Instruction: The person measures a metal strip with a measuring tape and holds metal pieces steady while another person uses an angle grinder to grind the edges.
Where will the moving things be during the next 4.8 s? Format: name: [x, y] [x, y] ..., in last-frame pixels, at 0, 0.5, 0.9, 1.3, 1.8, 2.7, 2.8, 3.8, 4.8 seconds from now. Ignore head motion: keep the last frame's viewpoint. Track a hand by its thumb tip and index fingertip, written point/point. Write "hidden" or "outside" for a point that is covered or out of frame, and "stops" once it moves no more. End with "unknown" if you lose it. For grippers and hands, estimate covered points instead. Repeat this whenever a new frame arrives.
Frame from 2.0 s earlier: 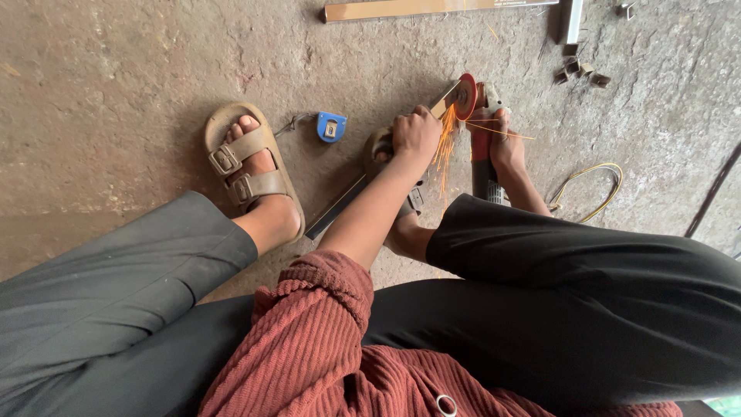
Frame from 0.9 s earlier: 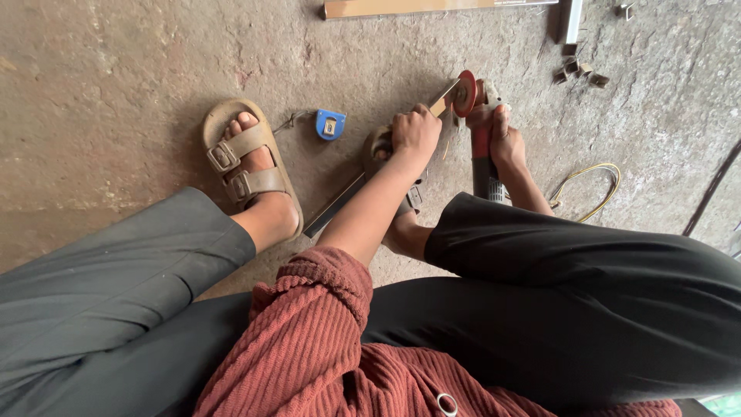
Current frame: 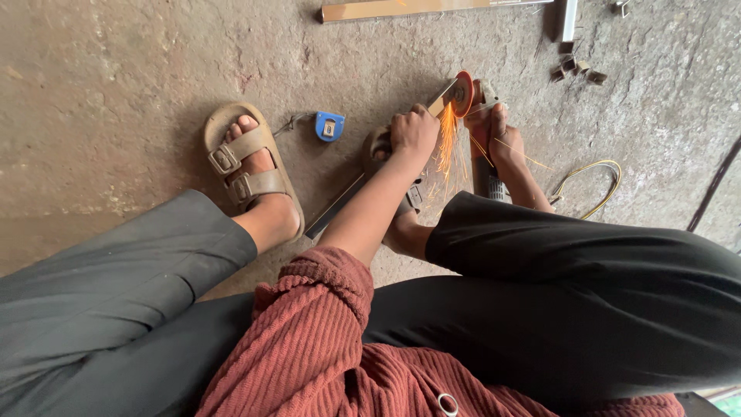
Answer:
red angle grinder: [482, 134] [507, 140] [514, 159] [530, 156] [527, 153] [576, 51] [552, 50] [494, 49] [497, 51]
square metal tube with angled end: [381, 159] [377, 158] [390, 139] [391, 146] [377, 142] [374, 140] [379, 142] [370, 152] [371, 153]
left hand: [421, 121]/[417, 121] [415, 119]/[412, 118] [410, 104]/[404, 90] [437, 115]/[434, 91] [405, 121]/[391, 105] [388, 124]/[399, 93] [386, 126]/[404, 92] [387, 131]/[393, 97] [387, 133]/[394, 97]
right hand: [498, 109]/[488, 137] [540, 117]/[505, 135] [549, 142]/[507, 160] [568, 144]/[522, 158] [567, 142]/[522, 145] [544, 33]/[560, 35] [519, 40]/[555, 48] [459, 41]/[496, 50] [460, 44]/[501, 54]

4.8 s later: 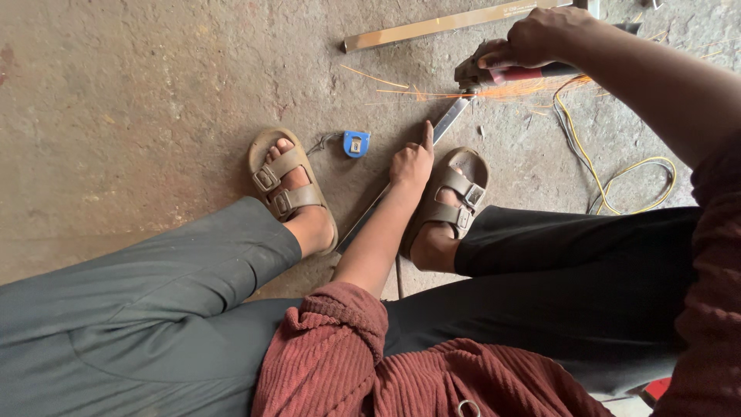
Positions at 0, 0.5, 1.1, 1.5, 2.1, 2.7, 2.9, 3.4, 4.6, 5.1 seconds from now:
red angle grinder: [519, 67] [521, 68] [522, 67] [521, 67] [518, 68] [538, 65] [558, 64] [624, 40] [539, 129] [540, 122]
square metal tube with angled end: [404, 173] [404, 174] [405, 174] [405, 174] [405, 176] [406, 174] [406, 172] [404, 159] [433, 163] [433, 166]
left hand: [418, 153]/[423, 119] [419, 153]/[424, 120] [421, 152]/[426, 119] [421, 152]/[426, 119] [421, 153]/[425, 120] [420, 153]/[425, 120] [419, 153]/[424, 121] [420, 141]/[423, 121] [460, 152]/[438, 148] [458, 154]/[436, 150]
right hand: [480, 65]/[524, 69] [482, 67]/[529, 74] [483, 66]/[533, 73] [483, 68]/[531, 72] [480, 67]/[529, 74] [502, 66]/[547, 63] [525, 63]/[569, 69] [586, 34]/[584, 41] [518, 146]/[545, 129] [518, 140]/[541, 118]

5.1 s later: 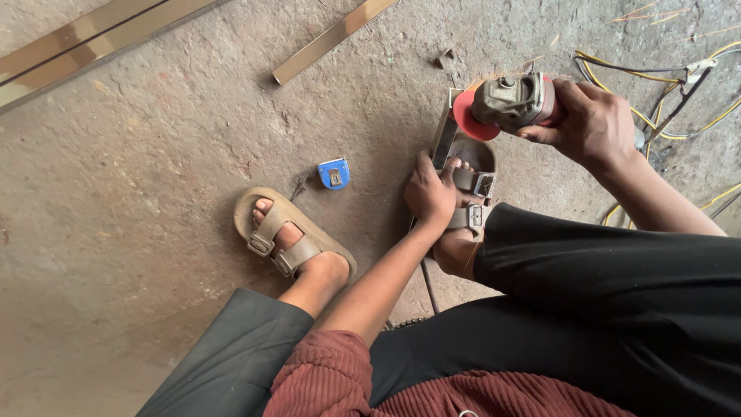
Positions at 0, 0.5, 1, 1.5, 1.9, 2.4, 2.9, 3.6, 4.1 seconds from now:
red angle grinder: [546, 104] [540, 101] [544, 99] [541, 97] [541, 89] [563, 100] [553, 70] [530, 66] [530, 73]
right hand: [518, 141]/[550, 93] [514, 136]/[553, 96] [519, 135]/[557, 95] [517, 132]/[552, 87] [520, 130]/[544, 72] [543, 139]/[575, 85] [530, 108]/[570, 69] [512, 105]/[543, 53] [515, 115]/[542, 53]

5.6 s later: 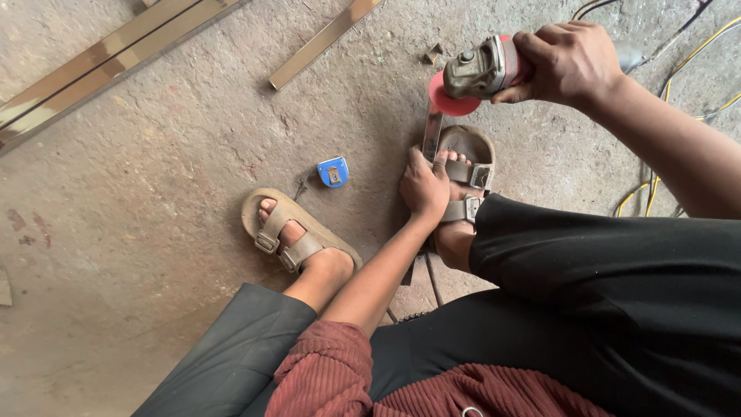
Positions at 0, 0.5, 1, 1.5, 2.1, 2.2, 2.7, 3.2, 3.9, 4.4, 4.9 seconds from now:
red angle grinder: [509, 64] [512, 61] [513, 64] [523, 64] [526, 93] [522, 88] [514, 76] [553, 77] [513, 92] [546, 75] [549, 79]
square metal tube with angled end: [425, 178] [424, 178] [423, 179] [424, 178] [422, 177] [422, 178] [419, 176] [409, 176] [407, 180] [410, 180] [405, 190]
left hand: [445, 150]/[424, 149] [444, 150]/[424, 148] [444, 150]/[424, 148] [443, 149]/[423, 153] [442, 150]/[422, 152] [441, 150]/[422, 151] [440, 149]/[418, 148] [437, 144]/[415, 149] [439, 147]/[417, 145] [431, 151]/[425, 150] [418, 170]/[422, 171]
right hand: [503, 109]/[521, 38] [504, 107]/[524, 40] [504, 111]/[521, 41] [515, 109]/[536, 40] [508, 134]/[533, 74] [504, 129]/[529, 70] [498, 119]/[518, 58] [531, 120]/[568, 65] [487, 134]/[510, 67] [523, 119]/[564, 62] [526, 118]/[566, 63]

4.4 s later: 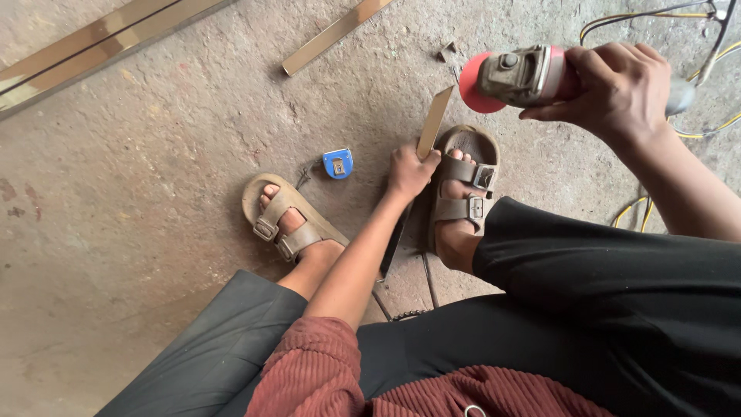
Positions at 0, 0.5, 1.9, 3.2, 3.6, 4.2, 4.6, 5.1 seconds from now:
red angle grinder: [562, 79] [562, 84] [565, 61] [578, 58] stops
square metal tube with angled end: [417, 176] [412, 184] [347, 116] [449, 57] [396, 100] [349, 110] stops
blue tape measure: [338, 163] [338, 163] [338, 163] [338, 163] [355, 150] [389, 123] [420, 115] [396, 92]
small white chalk piece: [467, 95] [467, 95] [467, 95] [467, 95] [467, 95] [467, 95] [480, 95] [515, 48]
left hand: [439, 150]/[432, 149] [427, 167]/[430, 168] [371, 77]/[355, 93] [385, 109]/[365, 111] [376, 204]/[390, 177] [416, 115]/[403, 113] [449, 101]/[434, 96] [416, 85]/[407, 86]
right hand: [534, 122]/[579, 68] [536, 122]/[580, 70] [537, 111]/[547, 85] [484, 70]/[475, 57] [416, 98]/[411, 84] [485, 97]/[488, 82] [483, 96]/[487, 95] [519, 56]/[514, 61]

